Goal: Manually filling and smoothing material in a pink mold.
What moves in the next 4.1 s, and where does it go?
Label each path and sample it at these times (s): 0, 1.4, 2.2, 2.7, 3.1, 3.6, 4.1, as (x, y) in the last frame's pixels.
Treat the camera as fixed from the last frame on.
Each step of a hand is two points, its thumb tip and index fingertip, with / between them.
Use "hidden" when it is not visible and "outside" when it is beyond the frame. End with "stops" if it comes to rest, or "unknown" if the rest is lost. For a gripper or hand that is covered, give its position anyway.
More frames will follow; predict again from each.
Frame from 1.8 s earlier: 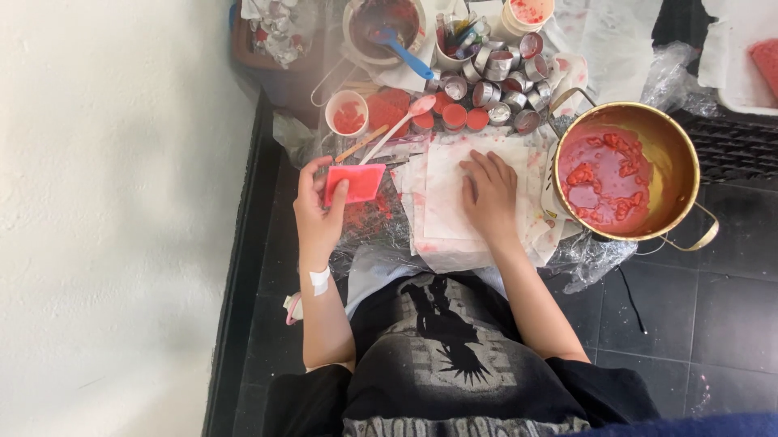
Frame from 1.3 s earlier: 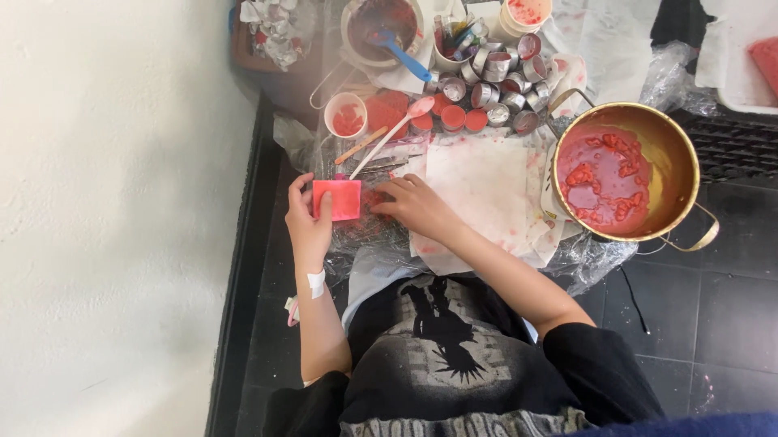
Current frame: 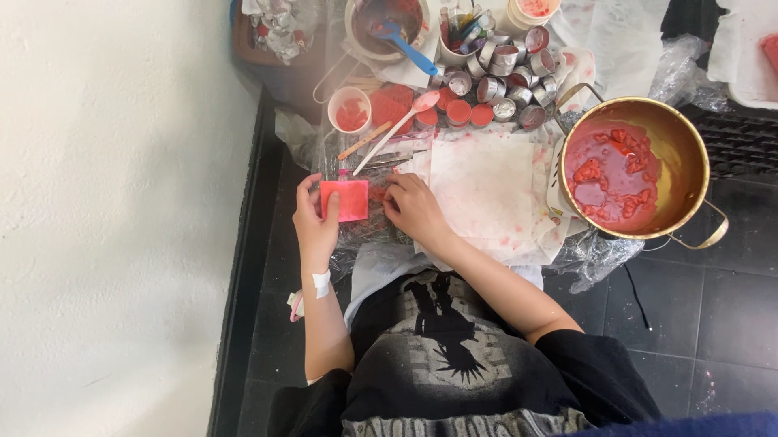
left hand: (334, 194)/(319, 176) (336, 194)/(322, 177) (366, 201)/(353, 174) (371, 210)/(353, 177) (373, 207)/(352, 176) (376, 208)/(353, 172) (397, 227)/(378, 204)
right hand: (389, 204)/(391, 198) (445, 211)/(448, 207) (389, 209)/(390, 196) (385, 201)/(386, 192) stops

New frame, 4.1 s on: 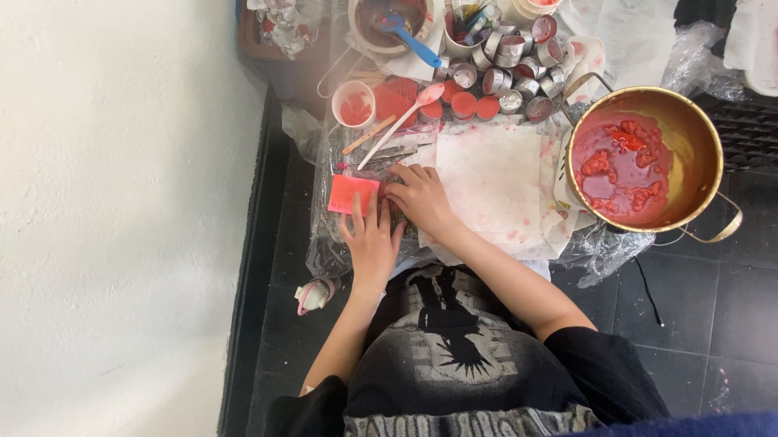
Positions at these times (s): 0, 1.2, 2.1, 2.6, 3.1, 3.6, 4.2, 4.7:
pink silicone mold: (354, 195) (356, 196) (356, 196) (356, 196) (356, 196) (356, 197) (354, 199) (375, 206)
left hand: (403, 224)/(383, 201) (389, 230)/(385, 208) (393, 227)/(385, 209) (391, 227)/(384, 208) (396, 225)/(388, 209) (401, 213)/(391, 197) (360, 207)/(329, 185) (366, 207)/(359, 193)
right hand: (392, 198)/(389, 192) (394, 198)/(393, 193) (395, 193)/(395, 185) (395, 195)/(392, 188) (405, 185)/(408, 178) (623, 165)/(629, 165) (656, 171)/(636, 152) (647, 167)/(641, 152)

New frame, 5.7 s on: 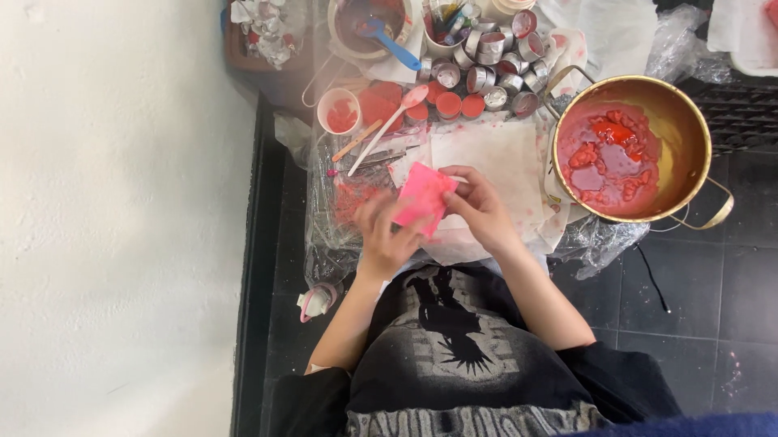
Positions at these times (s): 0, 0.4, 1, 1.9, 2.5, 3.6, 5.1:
pink silicone mold: (423, 199) (422, 208) (425, 202) (438, 202) (456, 205) stops
left hand: (430, 230)/(428, 215) (421, 214)/(421, 193) (431, 206)/(426, 197) (438, 205)/(433, 195) (440, 206)/(448, 192) (439, 206)/(449, 193) (446, 211)/(443, 201)
right hand: (447, 194)/(441, 173) (441, 199)/(435, 176) (443, 199)/(445, 189) (454, 206)/(461, 199) (633, 186)/(635, 178) (602, 231)/(622, 237) (463, 204)/(466, 189)

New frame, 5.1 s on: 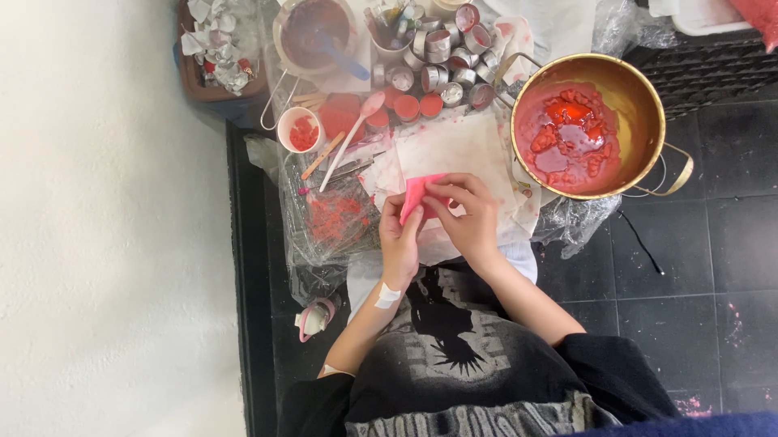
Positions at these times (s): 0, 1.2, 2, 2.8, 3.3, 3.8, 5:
pink silicone mold: (424, 197) (379, 206) (326, 232) (324, 230) (337, 224) (343, 214) (502, 201)
thin metal sculpting tool: (353, 165) (353, 165) hidden hidden hidden (367, 157) (510, 207)
left hand: (417, 208)/(413, 198) (349, 209)/(365, 190) (293, 229)/(321, 203) (287, 224)/(319, 197) (301, 216)/(340, 191) (308, 203)/(344, 181) (483, 172)/(527, 165)
right hand: (429, 199)/(429, 184) (586, 136)/(587, 124) (352, 178)/(347, 166) (344, 181)/(341, 178) (336, 178)/(336, 172) (379, 156)/(380, 152) (533, 227)/(526, 208)

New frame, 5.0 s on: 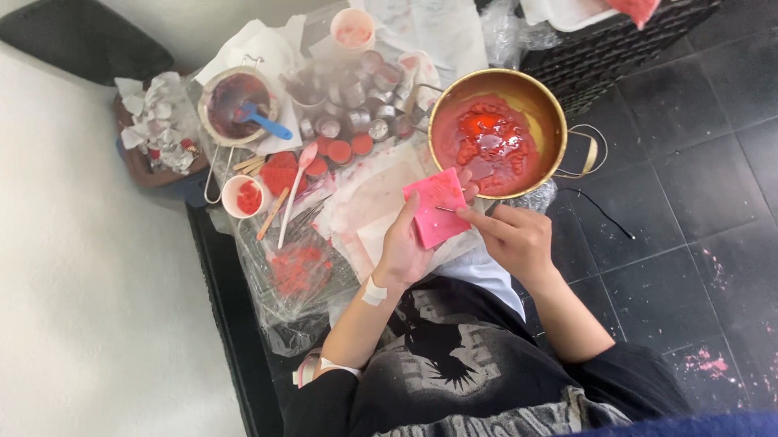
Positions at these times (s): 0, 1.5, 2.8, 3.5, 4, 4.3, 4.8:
pink silicone mold: (439, 208) (481, 187) (478, 183) (478, 177) (449, 140) (448, 127) (446, 133)
thin metal sculpting tool: (452, 210) (489, 191) (489, 168) (504, 146) (531, 158) (512, 146) (513, 159)
left hand: (412, 187)/(454, 169) (449, 162)/(495, 150) (449, 171)/(483, 159) (447, 165)/(480, 150) (442, 128)/(453, 95) (442, 116)/(458, 82) (440, 116)/(461, 94)
right hand: (478, 223)/(463, 208) (509, 204)/(501, 190) (504, 182)/(496, 169) (514, 164)/(513, 147) (546, 165)/(546, 155) (529, 163)/(520, 143) (505, 153)/(519, 152)

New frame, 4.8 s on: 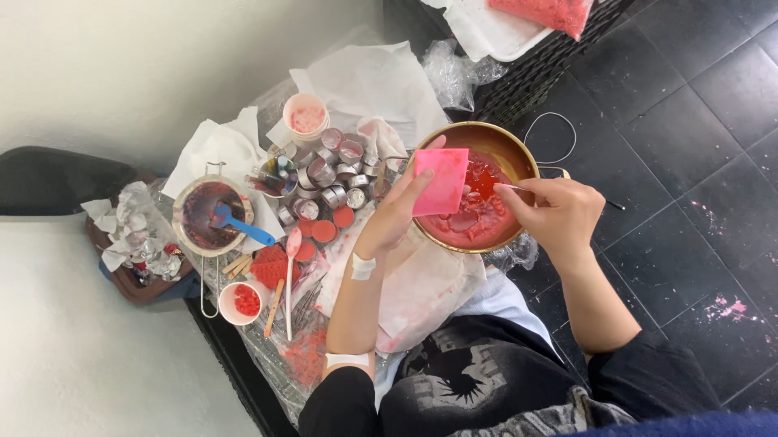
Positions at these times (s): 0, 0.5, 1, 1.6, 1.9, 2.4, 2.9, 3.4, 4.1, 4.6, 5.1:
pink silicone mold: (440, 181) (440, 171) (449, 179) (439, 175) (443, 176) (446, 174) (455, 177) (463, 184) stops
thin metal sculpting tool: (512, 187) (489, 182) (482, 181) (479, 197) (478, 199) (480, 200) (481, 195) (474, 189) (467, 190) (486, 184) (494, 165)
left hand: (430, 169)/(442, 139) (426, 163)/(439, 133) (437, 176)/(442, 136) (426, 169)/(436, 131) (429, 171)/(439, 132) (424, 166)/(441, 132) (429, 165)/(452, 136) (437, 168)/(470, 147) stops
right hand: (502, 184)/(515, 178) (505, 186)/(498, 177) (498, 188)/(489, 178) (492, 198)/(484, 190) (487, 197)/(487, 190) (484, 200)/(485, 196) (484, 194)/(485, 190) (490, 189)/(484, 184) (489, 191)/(481, 186) (492, 189)/(486, 184) (512, 168)/(509, 163)

